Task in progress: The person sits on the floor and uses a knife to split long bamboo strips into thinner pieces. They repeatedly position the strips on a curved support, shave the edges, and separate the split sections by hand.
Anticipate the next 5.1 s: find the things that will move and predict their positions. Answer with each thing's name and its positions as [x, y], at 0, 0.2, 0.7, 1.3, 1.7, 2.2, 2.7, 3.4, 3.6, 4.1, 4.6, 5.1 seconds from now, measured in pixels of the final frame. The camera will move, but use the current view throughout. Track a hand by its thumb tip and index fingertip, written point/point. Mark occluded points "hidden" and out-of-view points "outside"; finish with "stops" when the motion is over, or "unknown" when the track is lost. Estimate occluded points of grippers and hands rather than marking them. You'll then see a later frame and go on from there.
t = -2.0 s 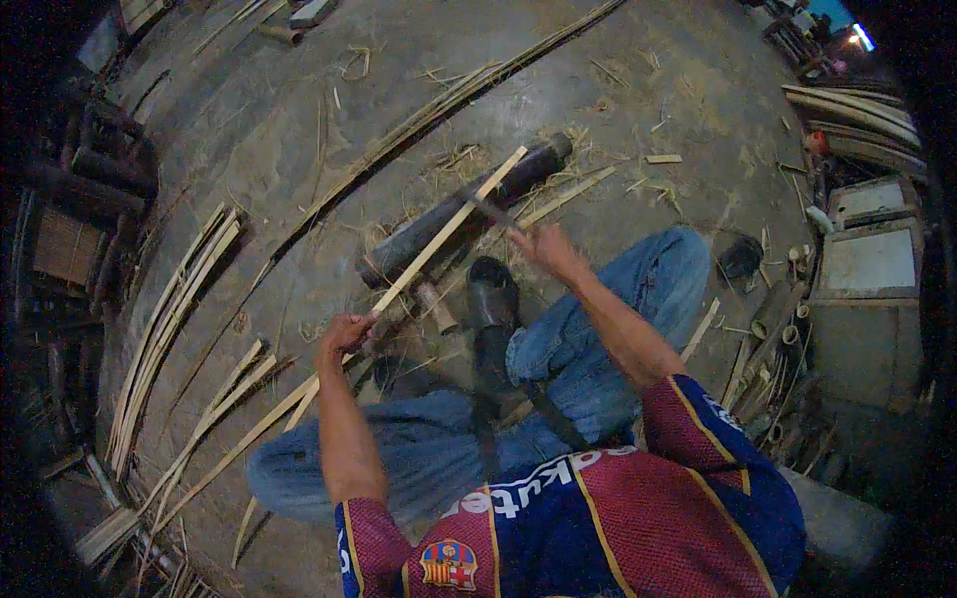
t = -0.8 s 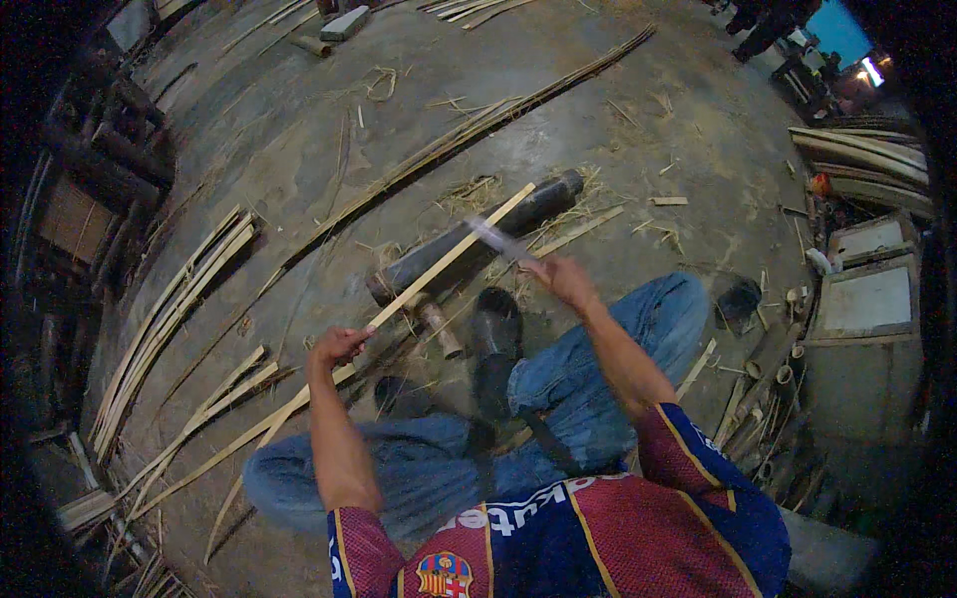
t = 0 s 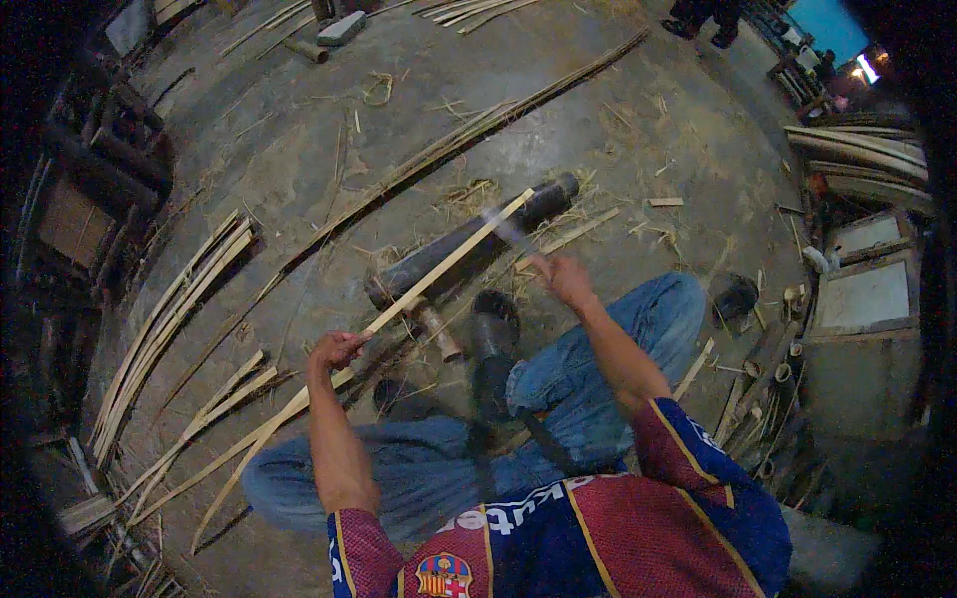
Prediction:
knife with wooden handle: [519, 242] [506, 249] [534, 229] [498, 247] [513, 226] [468, 272] [471, 271] [503, 232] [445, 300] [452, 295] [476, 267] [506, 246]
long pale bamboo strip: [374, 326] [372, 327] [371, 329] [394, 314] [388, 322] [397, 300] [390, 301] [377, 319] [375, 318] [413, 293] [420, 297] [423, 300]
left hand: [371, 334]/[356, 355] [367, 337]/[354, 357] [366, 338]/[352, 359] [404, 311]/[393, 315] [381, 331]/[379, 337] [398, 299]/[393, 307] [393, 305]/[386, 312] [374, 327]/[367, 323] [374, 322]/[368, 320] [417, 298]/[409, 297] [423, 299]/[412, 307] [428, 302]/[421, 292]
right hand: [534, 258]/[552, 263] [533, 262]/[552, 267] [541, 250]/[557, 263] [513, 267]/[530, 274] [518, 256]/[532, 262] [475, 294]/[496, 295] [493, 278]/[511, 278] [509, 250]/[529, 262] [472, 306]/[494, 300] [481, 295]/[501, 300] [505, 270]/[525, 279] [513, 264]/[524, 285]

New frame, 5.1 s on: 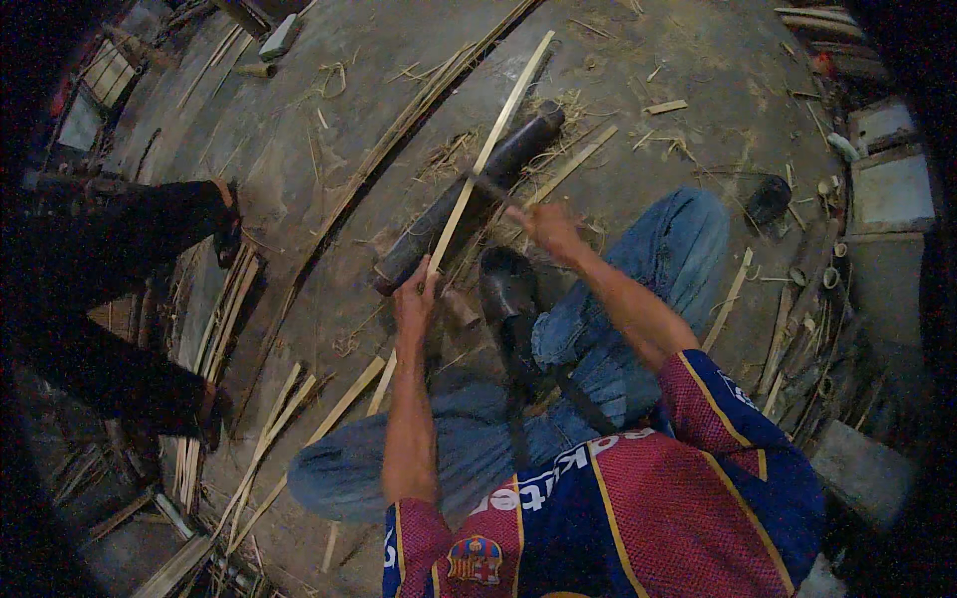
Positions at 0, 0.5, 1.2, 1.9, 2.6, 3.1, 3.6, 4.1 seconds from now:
knife with wooden handle: [501, 196] [496, 216] [459, 261] [490, 194] [510, 177] [499, 180] [497, 180] [491, 213]
long pale bamboo strip: [431, 272] [432, 271] [420, 276] [390, 317] [384, 298] [385, 314] [397, 301] [389, 308]
left hand: [435, 274]/[427, 265] [435, 270]/[426, 264] [425, 272]/[421, 270] [385, 326]/[376, 328] [384, 292]/[378, 320] [382, 311]/[378, 335] [397, 280]/[398, 305] [398, 293]/[394, 320]
right hand: [511, 213]/[531, 230] [500, 240]/[521, 235] [490, 256]/[515, 256] [505, 214]/[532, 229] [517, 206]/[535, 217] [513, 201]/[542, 211] [512, 207]/[540, 224] [499, 235]/[523, 240]

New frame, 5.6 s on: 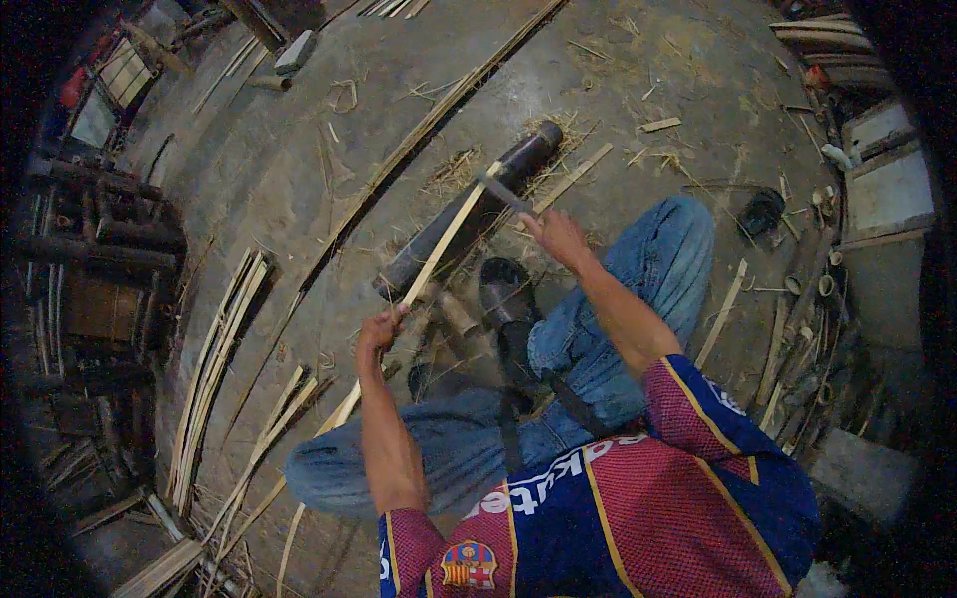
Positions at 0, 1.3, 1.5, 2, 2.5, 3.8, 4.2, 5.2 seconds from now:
knife with wooden handle: [513, 200] [492, 210] [469, 244] [485, 217] [526, 174] [510, 193] [541, 175] [531, 244]
long pale bamboo strip: [396, 317] [394, 308] [398, 304] [397, 313] [394, 320] [407, 310] [409, 290] [401, 293]
left hand: [401, 307]/[397, 332] [402, 296]/[399, 305] [402, 297]/[398, 307] [403, 300]/[404, 311] [399, 311]/[399, 323] [417, 291]/[416, 290] [430, 268]/[425, 265] [399, 299]/[400, 316]
right hand: [515, 224]/[538, 230] [501, 237]/[519, 238] [496, 248]/[515, 244] [512, 215]/[533, 221] [535, 197]/[552, 212] [519, 216]/[538, 221] [520, 199]/[532, 199] [591, 163]/[581, 170]

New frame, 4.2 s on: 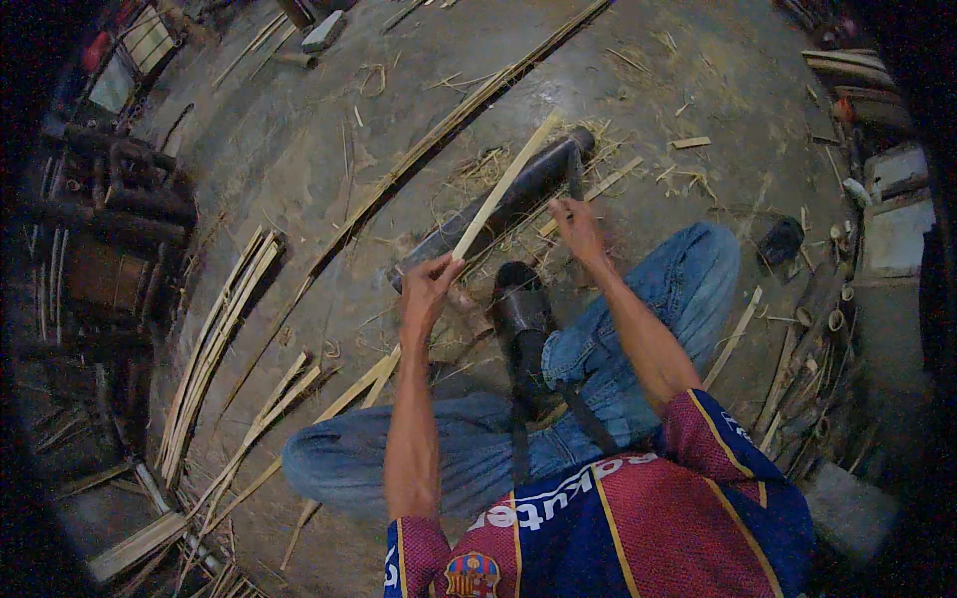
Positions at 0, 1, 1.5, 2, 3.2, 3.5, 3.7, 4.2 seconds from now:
knife with wooden handle: [576, 182] [567, 248] stops
long pale bamboo strip: [432, 284] [425, 287] [437, 285] [440, 289] [353, 398] [342, 421] [323, 428] [329, 434]
left hand: [456, 264]/[451, 261] [422, 293]/[422, 310] [433, 293]/[433, 307] [442, 293]/[439, 303] [468, 313]/[456, 313] [462, 323]/[454, 321] [462, 312]/[451, 311] [465, 320]/[457, 316]
right hand: [553, 205]/[563, 205] [625, 176]/[614, 182] [505, 214]/[504, 218] [523, 198]/[533, 186] [427, 334]/[431, 322] [470, 338]/[474, 327] [421, 365]/[423, 354] [428, 372]/[428, 361]

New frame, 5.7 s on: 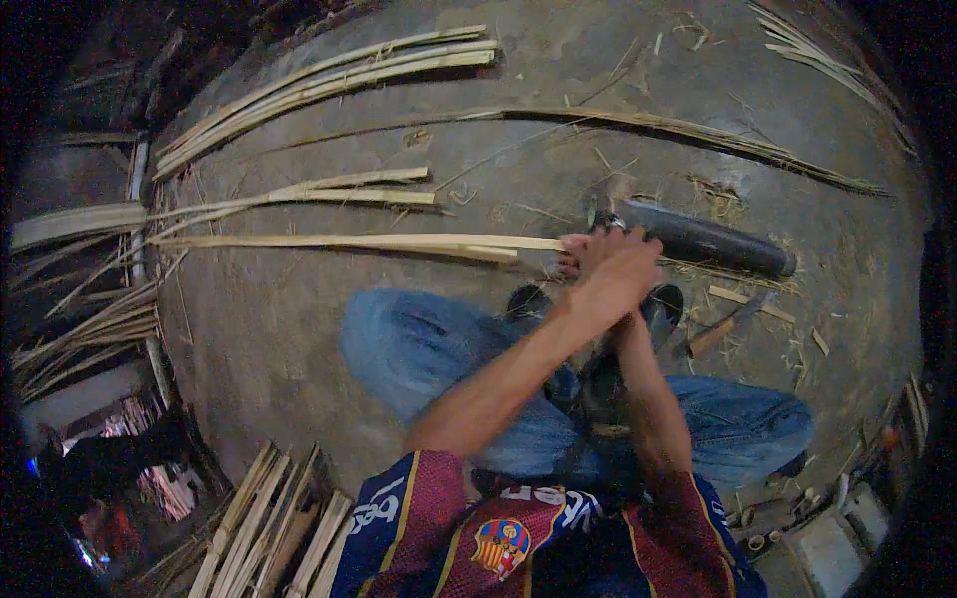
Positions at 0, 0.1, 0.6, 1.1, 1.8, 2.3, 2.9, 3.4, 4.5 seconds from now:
knife with wooden handle: [727, 323] [727, 323] [727, 323] [727, 323] [737, 300] [730, 290] [780, 322] [771, 296] [654, 247]
long pale bamboo strip: [411, 241] [435, 239] [591, 267] [579, 269] [598, 268] [613, 269] [585, 248] [534, 236] [518, 245]
left hand: [653, 286]/[651, 261] [649, 262]/[644, 224] [677, 273]/[684, 251] [671, 276]/[677, 257] [664, 267]/[647, 281] [661, 257]/[644, 269] [639, 186]/[637, 200] [610, 220]/[589, 231] [583, 218]/[569, 224]
right hand: [574, 242]/[569, 241] [649, 237]/[640, 234] [814, 280]/[794, 269] [781, 294]/[769, 294] [699, 303]/[723, 300] [722, 267]/[708, 266] [772, 297]/[763, 296] [746, 294]/[738, 293] [664, 279]/[672, 278]

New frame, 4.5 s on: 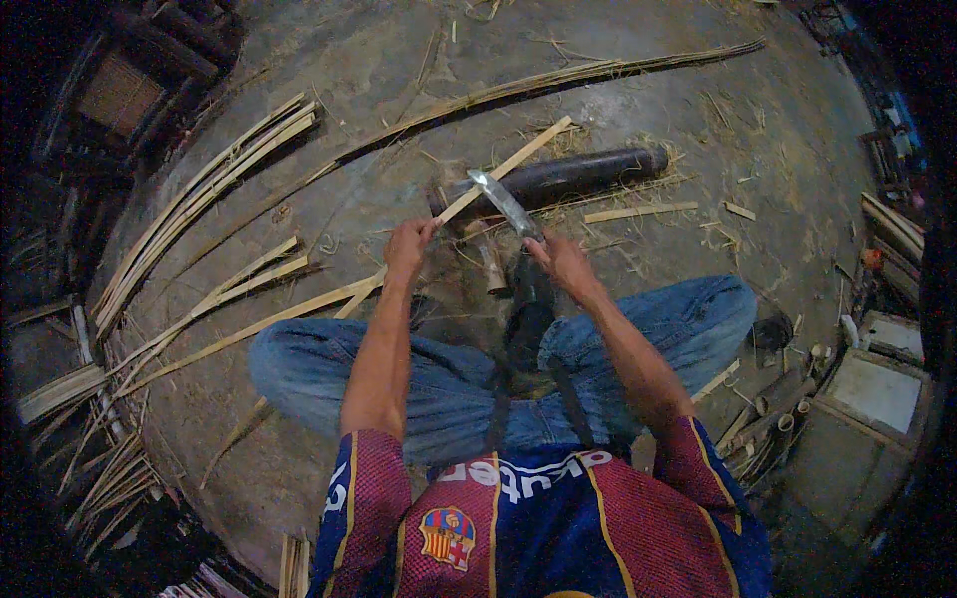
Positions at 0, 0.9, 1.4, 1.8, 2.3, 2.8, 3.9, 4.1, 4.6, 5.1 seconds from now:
knife with wooden handle: [513, 214] [518, 210] [625, 220] [618, 225] [605, 234] stops
long pale bamboo strip: [392, 269] [392, 265] [388, 266] [335, 242] [379, 265] [402, 189] [255, 224] [316, 275] [323, 271] [286, 311]
left hand: [436, 220]/[431, 231] [419, 216]/[416, 223] [433, 224]/[412, 209] [469, 204]/[458, 194] [461, 218]/[457, 187] [509, 154]/[496, 136] [105, 294]/[140, 248] [276, 315]/[311, 294] [329, 273]/[342, 258] [249, 308]/[252, 295]
right hand: [533, 238]/[546, 233] [530, 242]/[530, 254] [614, 226]/[622, 233] [589, 189]/[607, 158] [663, 162]/[659, 143] [714, 164]/[725, 151] [276, 238]/[281, 230] [379, 266]/[378, 258] [438, 282]/[430, 263] [508, 298]/[510, 282]

